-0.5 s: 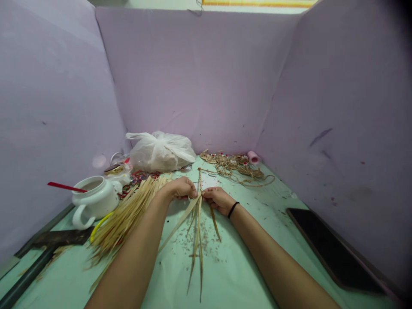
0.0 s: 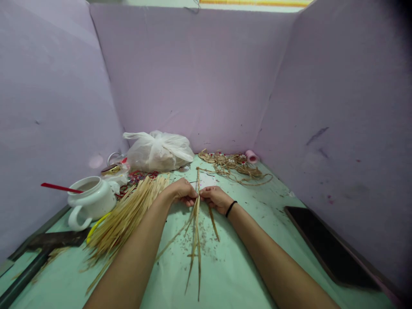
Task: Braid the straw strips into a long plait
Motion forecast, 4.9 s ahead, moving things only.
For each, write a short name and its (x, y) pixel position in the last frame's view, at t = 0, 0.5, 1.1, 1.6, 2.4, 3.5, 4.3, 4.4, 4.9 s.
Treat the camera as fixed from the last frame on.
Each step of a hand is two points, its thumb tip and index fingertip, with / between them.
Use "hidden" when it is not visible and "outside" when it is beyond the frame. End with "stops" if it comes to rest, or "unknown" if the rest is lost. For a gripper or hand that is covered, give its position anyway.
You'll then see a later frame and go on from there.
straw plait: (198, 201) (197, 200) (199, 198) (198, 199) (200, 197) (198, 196) (198, 199) (198, 199) (198, 182)
straw strip: (179, 232) (183, 223) hidden hidden hidden hidden hidden hidden hidden
left hand: (200, 198)/(198, 199) (196, 195)/(195, 194) (201, 196)/(197, 199) (201, 199)/(200, 200) (198, 198)/(197, 198) (198, 195)/(195, 196) (195, 199)/(197, 199) (195, 199)/(197, 199) (202, 208)/(202, 209)

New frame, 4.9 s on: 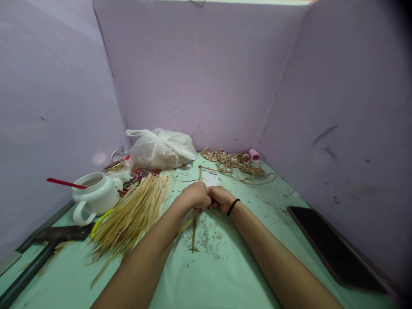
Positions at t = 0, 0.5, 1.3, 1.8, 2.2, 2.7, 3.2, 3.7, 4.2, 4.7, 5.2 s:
straw plait: (200, 180) (200, 196) (203, 195) (201, 195) (200, 197) stops
straw strip: hidden hidden hidden hidden hidden hidden hidden hidden hidden (154, 215) (173, 214)
left hand: (204, 206)/(204, 207) (197, 190)/(199, 194) (202, 199)/(199, 199) (199, 196)/(196, 197) (200, 196)/(197, 196) (196, 200)/(195, 201) (170, 189)/(169, 190) (164, 187)/(162, 185) (167, 182)/(166, 183) (171, 186)/(171, 186) (193, 202)/(191, 204)
right hand: (206, 198)/(206, 197) (202, 195)/(205, 198) (208, 198)/(207, 198) (207, 202)/(206, 206) (202, 196)/(202, 196) stops

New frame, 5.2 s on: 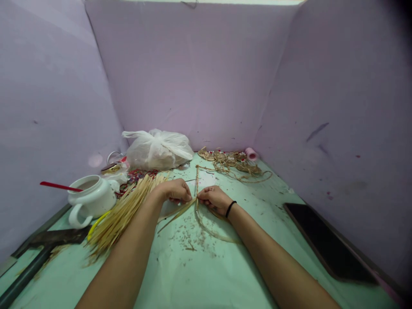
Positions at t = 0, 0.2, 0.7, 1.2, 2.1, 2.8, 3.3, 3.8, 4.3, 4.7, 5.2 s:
straw strip: (170, 215) (171, 215) (172, 216) (175, 214) (210, 251) (211, 245) hidden hidden hidden hidden hidden
left hand: (190, 202)/(189, 203) (192, 200)/(192, 202) (199, 198)/(192, 202) (199, 201)/(192, 202) (199, 200)/(201, 200) (198, 198)/(199, 200) (200, 199)/(199, 201) (201, 200)/(198, 197) (199, 199)/(194, 196) (200, 197)/(196, 198) (194, 202)/(190, 204)
right hand: (199, 198)/(200, 199) (199, 198)/(200, 200) (199, 199)/(200, 199) (199, 199)/(200, 199) (203, 199)/(202, 198) (200, 197)/(202, 199) (202, 198)/(203, 199) (206, 200)/(209, 203) (201, 206)/(201, 211) (200, 195)/(199, 196) (199, 200)/(202, 203)

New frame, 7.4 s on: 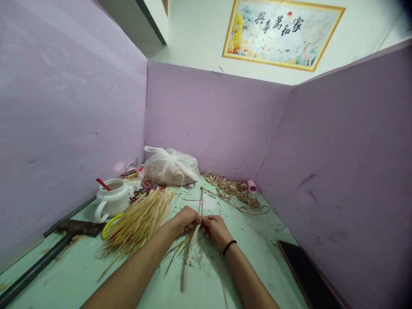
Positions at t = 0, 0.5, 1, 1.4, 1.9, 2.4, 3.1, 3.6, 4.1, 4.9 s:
left hand: (200, 223)/(196, 222) (200, 225)/(198, 226) (205, 230)/(205, 229) (203, 222)/(204, 227) (201, 224)/(200, 225) (201, 223)/(198, 222) (205, 220)/(199, 221) (203, 222)/(199, 224) (198, 227)/(197, 231) (198, 218)/(201, 218)
right hand: (204, 220)/(202, 224) (203, 223)/(205, 224) (204, 223)/(206, 223) (202, 221)/(202, 224) (203, 223)/(202, 224) (205, 225)/(203, 229) (212, 211)/(210, 215) (205, 221)/(207, 224) stops

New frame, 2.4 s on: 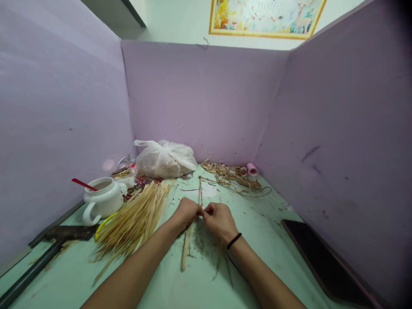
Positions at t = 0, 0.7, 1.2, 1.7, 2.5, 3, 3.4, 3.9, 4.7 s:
left hand: (200, 212)/(196, 212) (204, 209)/(197, 210) (202, 211)/(198, 214) (197, 217)/(197, 221) (196, 208)/(200, 208) (199, 215)/(196, 216) (199, 216)/(197, 217) (199, 214)/(195, 214) (198, 216)/(196, 218)
right hand: (204, 213)/(203, 218) (210, 199)/(209, 203) (204, 210)/(206, 212) (202, 211)/(205, 214) (202, 210)/(206, 214) (201, 215)/(203, 216) (204, 218)/(203, 222) (205, 207)/(206, 214) (202, 215)/(206, 218)

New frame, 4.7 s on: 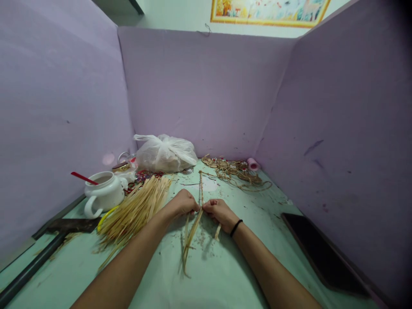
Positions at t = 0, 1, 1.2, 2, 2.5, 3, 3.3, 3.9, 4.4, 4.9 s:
left hand: (199, 209)/(197, 212) (201, 212)/(198, 214) (201, 212)/(198, 211) (200, 211)/(195, 211) (198, 215)/(196, 219) (203, 221)/(202, 219) (201, 224)/(202, 221) (201, 216)/(201, 218) (203, 215)/(200, 218) (203, 213)/(197, 216)
right hand: (203, 209)/(206, 212) (201, 212)/(202, 211) (204, 212)/(204, 214) (207, 201)/(207, 206) (204, 213)/(210, 214) (205, 214)/(208, 214) (204, 215)/(207, 215) (202, 216)/(203, 216) (207, 218)/(208, 222) (207, 206)/(208, 209)

